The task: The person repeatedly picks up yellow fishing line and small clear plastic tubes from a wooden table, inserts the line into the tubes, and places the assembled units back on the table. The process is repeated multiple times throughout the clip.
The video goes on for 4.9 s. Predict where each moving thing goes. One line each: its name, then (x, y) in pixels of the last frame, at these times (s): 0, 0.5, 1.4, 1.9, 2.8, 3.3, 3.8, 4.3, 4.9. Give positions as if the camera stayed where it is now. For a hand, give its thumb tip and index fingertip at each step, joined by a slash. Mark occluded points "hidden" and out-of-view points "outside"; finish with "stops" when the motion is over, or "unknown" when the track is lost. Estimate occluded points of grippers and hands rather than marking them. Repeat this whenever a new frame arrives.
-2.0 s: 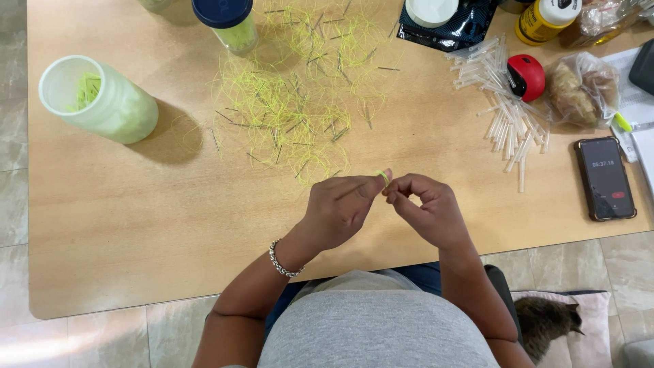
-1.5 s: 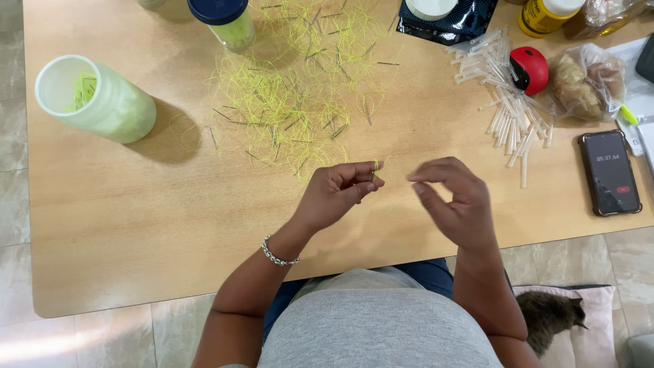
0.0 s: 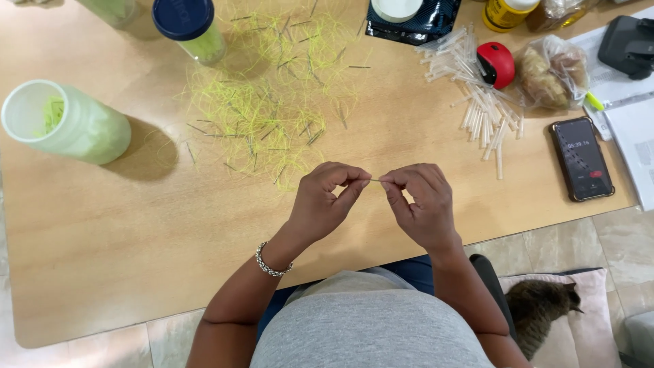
yellow fishing line with metal needle: (375, 181) (393, 164) (458, 116) (458, 114) (382, 169) (367, 180) (364, 182) (364, 190) (369, 194)
small clear plastic tube: hidden hidden hidden (457, 58) (351, 170) (358, 180) (361, 182) (363, 190) (367, 195)
left hand: (364, 181)/(367, 176) (398, 164)/(398, 172) (458, 73)/(456, 73) (449, 67)/(445, 68) (345, 172)/(356, 161) (351, 180)/(363, 174) (356, 182)/(364, 179) (358, 189)/(365, 188) (357, 194)/(360, 194)
right hand: (385, 180)/(385, 180) (399, 167)/(396, 151) (461, 115)/(459, 117) (459, 114)/(457, 116) (385, 166)/(384, 168) (376, 177)/(374, 178) (374, 177)/(372, 178) (365, 190)/(364, 175) (370, 199)/(372, 182)

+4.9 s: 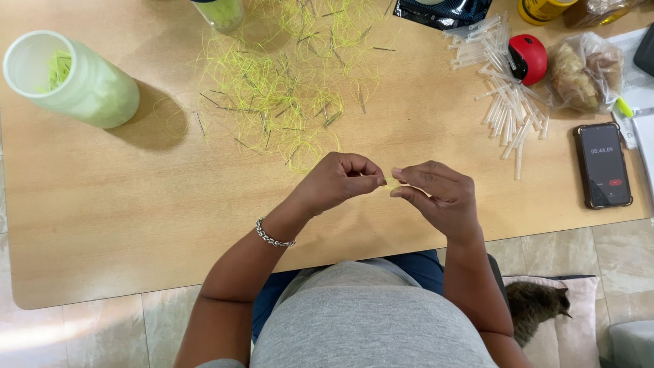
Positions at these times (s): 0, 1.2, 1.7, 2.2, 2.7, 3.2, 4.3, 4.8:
yellow fishing line with metal needle: (390, 184) (387, 176) (387, 167) (386, 163) hidden hidden hidden hidden
small clear plastic tube: (388, 184) (386, 176) (386, 167) (385, 163) hidden hidden hidden hidden
yellow fishing line with metal needle: hidden hidden hidden hidden hidden hidden (368, 137) (511, 152)
left hand: (378, 183)/(381, 183) (380, 181)/(384, 176) (377, 171)/(387, 162) (377, 167)/(386, 159) (122, 82)/(127, 79) (160, 61)/(141, 44) (264, 113)/(266, 113) (258, 117)/(248, 85)
right hand: (391, 189)/(395, 172) (390, 175)/(390, 174) (393, 166)/(397, 162) (394, 162)/(395, 159) (372, 166)/(367, 162) (355, 169)/(350, 164) (381, 136)/(370, 138) (507, 124)/(500, 139)

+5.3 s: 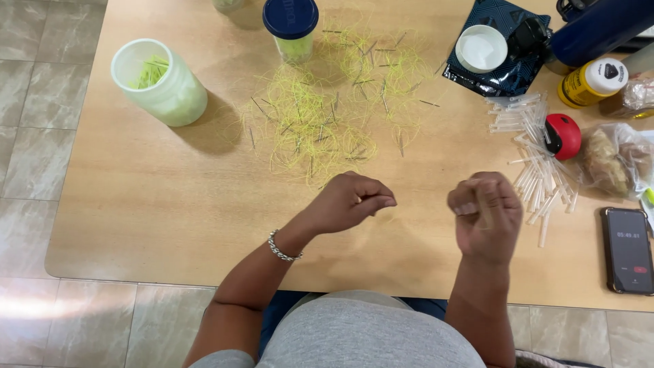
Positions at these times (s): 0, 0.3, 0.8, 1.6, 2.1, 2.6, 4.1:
yellow fishing line with metal needle: (480, 206) (530, 215) (454, 172) (349, 178) (376, 198) (420, 239) (395, 166)
left hand: (394, 202)/(395, 205) (361, 174)/(366, 180) (289, 134)/(311, 140) (311, 167)/(351, 160) (313, 172)/(381, 187) (395, 207)/(410, 189) (390, 172)/(405, 164)
right hand: (483, 181)/(467, 189) (541, 180)/(524, 189) (627, 199)/(616, 197) (458, 183)/(462, 174) (393, 200)/(391, 188) (419, 196)/(421, 195) (407, 193)/(403, 194)

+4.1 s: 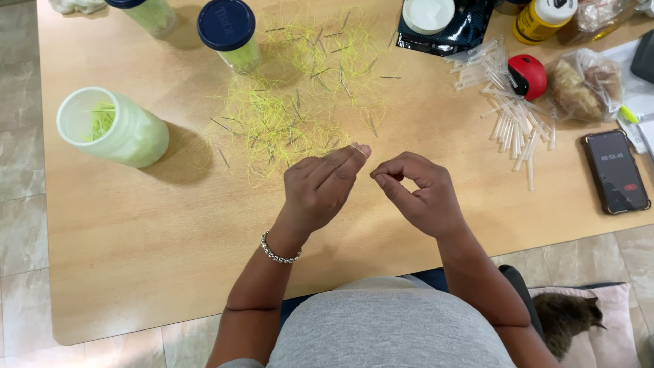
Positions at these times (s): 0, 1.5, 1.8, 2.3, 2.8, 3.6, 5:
yellow fishing line with metal needle: (360, 151) (388, 191) (394, 190) (425, 183) (428, 157) (366, 185) (388, 196)
left hand: (356, 158)/(367, 147) (385, 198)/(390, 184) (384, 204)/(390, 190) (413, 203)/(419, 188) (432, 172)/(428, 145) (354, 193)/(367, 184) (389, 209)/(389, 183)
right hand: (379, 174)/(375, 176) (415, 188)/(406, 172) (403, 189)/(401, 185) (427, 181)/(428, 179) (438, 175)/(434, 177) (498, 228)/(485, 235) (397, 206)/(393, 205)

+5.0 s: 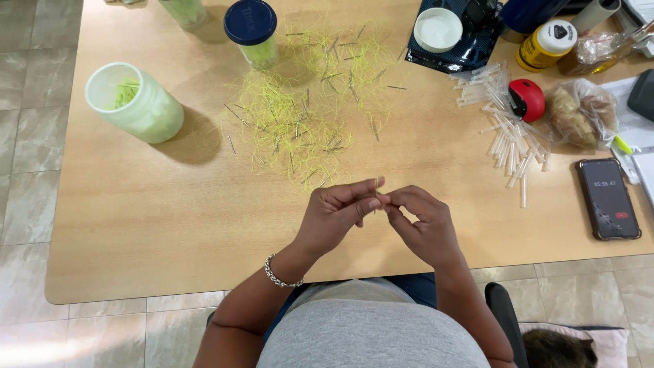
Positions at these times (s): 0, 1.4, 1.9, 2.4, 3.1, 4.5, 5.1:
yellow fishing line with metal needle: (378, 192) (375, 171) (402, 193) (406, 198) (396, 176) (402, 196) (405, 180)
left hand: (377, 204)/(381, 181) (377, 178)/(380, 165) (397, 199)/(406, 190) (398, 211)/(408, 199) (394, 190)/(400, 183) (394, 214)/(404, 192) (394, 192)/(407, 189)
right hand: (386, 203)/(382, 202) (600, 289)/(615, 262) (436, 193)/(413, 187) (412, 192)/(409, 189) (407, 207)/(401, 212) (407, 189)/(407, 182) (410, 192)/(406, 195)

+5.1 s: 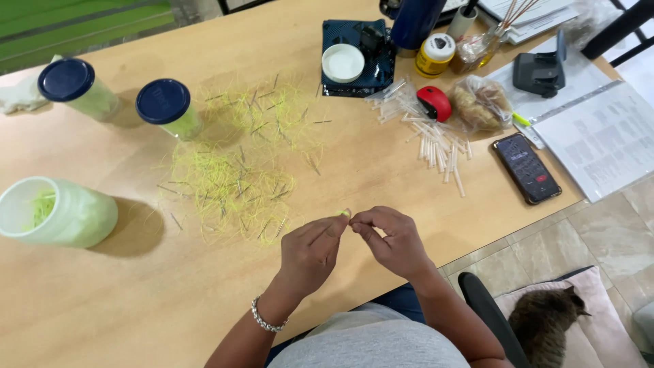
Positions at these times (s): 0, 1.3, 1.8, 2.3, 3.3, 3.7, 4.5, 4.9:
yellow fishing line with metal needle: (346, 214) (343, 228) (348, 230) (356, 212) (317, 201) (322, 206) (327, 203) (332, 201)
left hand: (340, 228)/(349, 223) (341, 238)/(348, 237) (342, 236)/(349, 235) (352, 219)/(355, 213) (316, 207)/(317, 200) (317, 214)/(317, 206) (322, 207)/(325, 209) (333, 212)/(329, 201)
right hand: (355, 222)/(352, 227) (349, 225)/(344, 221) (354, 229)/(349, 223) (360, 212)/(358, 209) (327, 194)/(323, 196) (330, 204)/(329, 201) (331, 202)/(333, 203) (336, 200)/(338, 201)

